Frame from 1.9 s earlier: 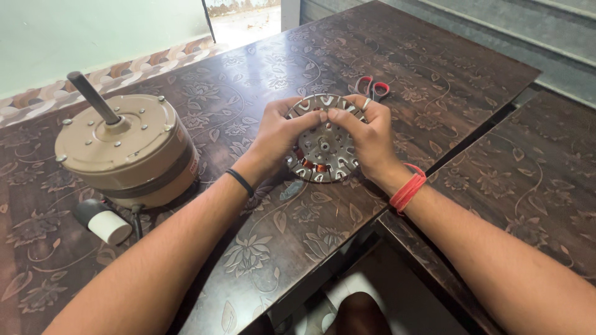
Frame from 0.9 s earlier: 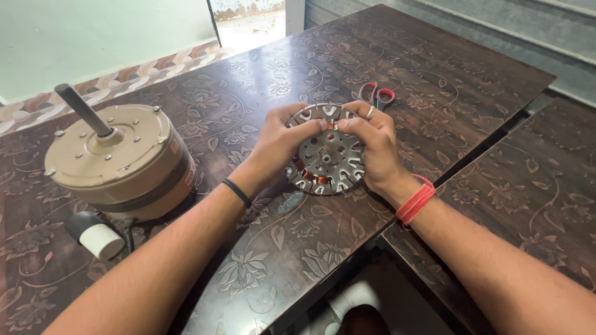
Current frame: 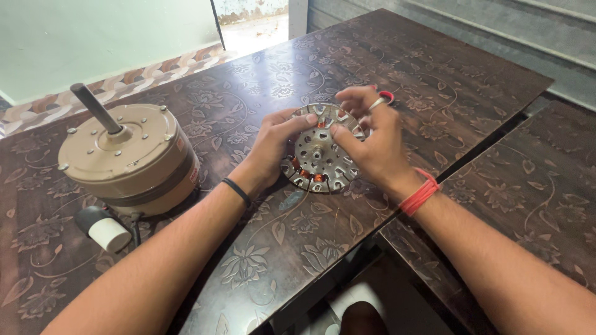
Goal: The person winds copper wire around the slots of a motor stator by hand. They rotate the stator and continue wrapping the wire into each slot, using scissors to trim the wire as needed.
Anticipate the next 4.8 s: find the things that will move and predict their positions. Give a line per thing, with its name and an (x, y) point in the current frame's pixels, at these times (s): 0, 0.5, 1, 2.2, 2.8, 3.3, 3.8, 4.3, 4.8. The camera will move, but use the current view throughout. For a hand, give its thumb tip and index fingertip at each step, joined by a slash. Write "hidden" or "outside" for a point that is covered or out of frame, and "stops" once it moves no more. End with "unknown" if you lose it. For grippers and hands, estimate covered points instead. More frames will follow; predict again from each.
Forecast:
round slotted metal motor stator: (320, 150) (319, 152) (327, 154) (330, 153) (328, 153) (328, 154) (328, 153) (331, 153) (334, 153)
thin copper wire: (322, 124) (323, 125) (335, 135) (339, 109) (329, 123) (330, 128) (323, 114) (325, 115) (332, 124)
left hand: (312, 118)/(321, 123) (317, 118)/(325, 125) (323, 124)/(332, 111) (330, 132)/(333, 113) (322, 129)/(331, 111) (323, 130)/(345, 122) (325, 106)/(333, 101) (315, 107)/(320, 105) (323, 119)/(332, 115)
right hand: (337, 127)/(339, 106) (342, 152)/(318, 151) (341, 155)/(343, 145) (351, 104)/(344, 98) (339, 132)/(331, 112) (340, 141)/(325, 116) (336, 138)/(326, 113) (336, 135)/(329, 117) (345, 136)/(334, 117)

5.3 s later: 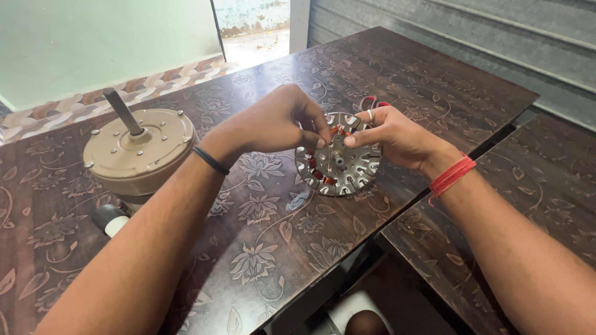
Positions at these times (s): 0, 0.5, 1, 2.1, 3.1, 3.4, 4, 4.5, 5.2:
thin copper wire: (332, 146) (335, 170) (333, 178) (324, 169) (325, 194) (327, 114) (328, 112) (327, 115) (328, 132)
left hand: (318, 143)/(325, 142) (322, 166)/(331, 165) (319, 179)/(327, 178) (330, 167)/(312, 170) (311, 200)/(310, 208) (325, 106)/(320, 131) (323, 97)/(320, 130) (324, 101)/(321, 134) (319, 129)/(322, 146)
right hand: (350, 143)/(342, 134) (348, 147)/(340, 128) (346, 134)/(342, 128) (336, 127)/(331, 128) (338, 138)/(322, 133) (344, 140)/(332, 139) (351, 124)/(347, 101) (345, 127)/(338, 110) (341, 134)/(333, 112)

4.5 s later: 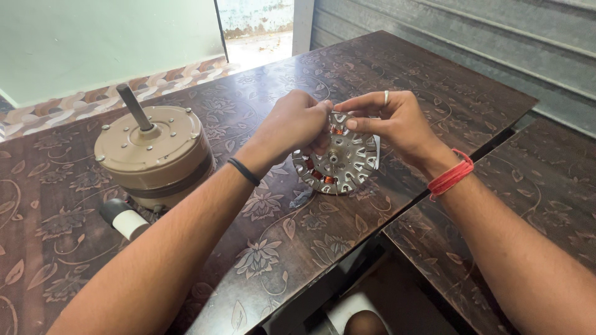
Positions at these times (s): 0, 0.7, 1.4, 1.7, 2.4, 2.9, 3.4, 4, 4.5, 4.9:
thin copper wire: (332, 114) (333, 131) (331, 124) (327, 127) (317, 129) (317, 129) (323, 129) (328, 130) (333, 129) (332, 136)
left hand: (329, 100)/(326, 133) (324, 128)/(327, 145) (322, 115)/(308, 137) (317, 125)/(305, 144) (306, 138)/(294, 153) (302, 135)/(289, 150) (317, 122)/(299, 140) (322, 133)/(304, 130) (326, 125)/(314, 125) (329, 142)/(308, 150)
right hand: (350, 127)/(343, 109) (346, 134)/(338, 111) (344, 134)/(336, 119) (341, 136)/(333, 124) (340, 139)/(332, 130) (338, 140)/(331, 129) (339, 139)/(333, 129) (337, 137)/(334, 117) (339, 137)/(333, 124) (339, 143)/(334, 129)

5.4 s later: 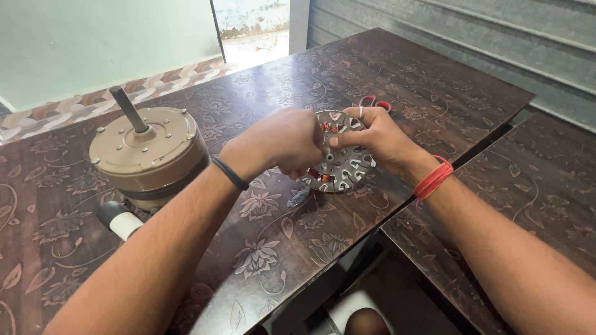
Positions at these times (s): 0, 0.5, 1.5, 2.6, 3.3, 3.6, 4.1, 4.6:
scissors with red and grey handles: (373, 105) (373, 105) (373, 105) (356, 104) (348, 104) (357, 102) (361, 99) (366, 98)
thin copper wire: (324, 141) (331, 120) hidden hidden hidden hidden hidden hidden
left hand: (313, 155)/(306, 169) (338, 115)/(331, 98) (324, 124)/(331, 116) (323, 127)/(329, 119) (323, 126)/(330, 118) (322, 126)/(331, 120) stops
right hand: (336, 141)/(330, 128) (340, 129)/(336, 123) (360, 119)/(379, 135) (349, 103)/(339, 111) (339, 108)/(330, 112) (341, 110)/(333, 114) stops

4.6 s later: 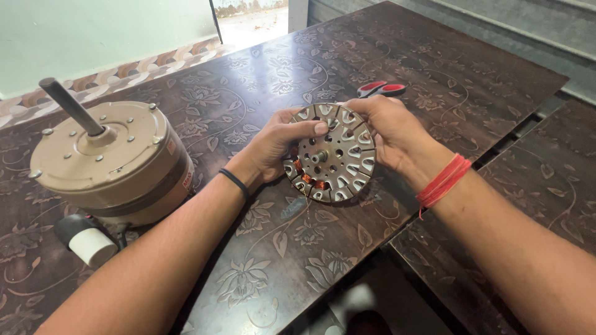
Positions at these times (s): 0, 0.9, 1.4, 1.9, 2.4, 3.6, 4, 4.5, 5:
scissors with red and grey handles: (378, 91) (370, 96) (374, 95) (361, 97) (373, 92) (365, 88) (358, 99) (347, 104) (347, 104)
left hand: (322, 127)/(332, 120) (324, 126)/(332, 122) (325, 127)/(333, 120) (326, 127)/(333, 122) (327, 130)/(336, 121) (314, 109)/(332, 122) (311, 113)/(330, 120) (308, 115)/(324, 122) (323, 122)/(321, 102)
right hand: (346, 105)/(338, 108) (346, 107)/(335, 112) (348, 108)/(338, 113) (350, 106)/(336, 113) (351, 105)/(345, 108) (359, 121)/(370, 106) (366, 101)/(365, 93) (323, 196)/(305, 194) (355, 167)/(339, 158)

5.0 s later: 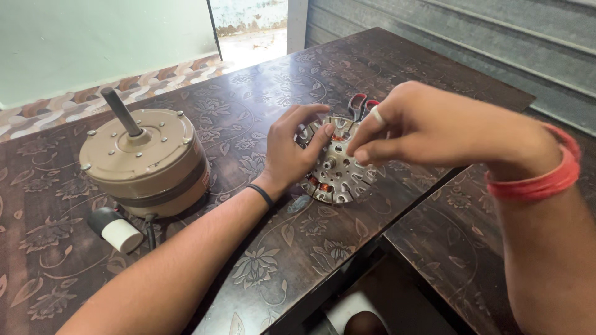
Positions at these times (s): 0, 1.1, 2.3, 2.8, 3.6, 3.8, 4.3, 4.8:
thin copper wire: (348, 149) (351, 125) (353, 125) (350, 125) (349, 129) (346, 128) (345, 131) (347, 135)
left hand: (329, 127)/(327, 111) (318, 146)/(327, 143) (333, 145)/(335, 141) (368, 161)/(329, 145) (335, 134)/(327, 137) (333, 134)/(326, 137) (331, 139)/(323, 141) (338, 150)/(326, 156)
right hand: (358, 159)/(344, 154) (358, 112)/(351, 106) (367, 115)/(362, 112) (362, 114)/(357, 112) (360, 119)/(355, 114) (358, 121)/(351, 118) (355, 130)/(346, 126) (359, 135)/(346, 131)

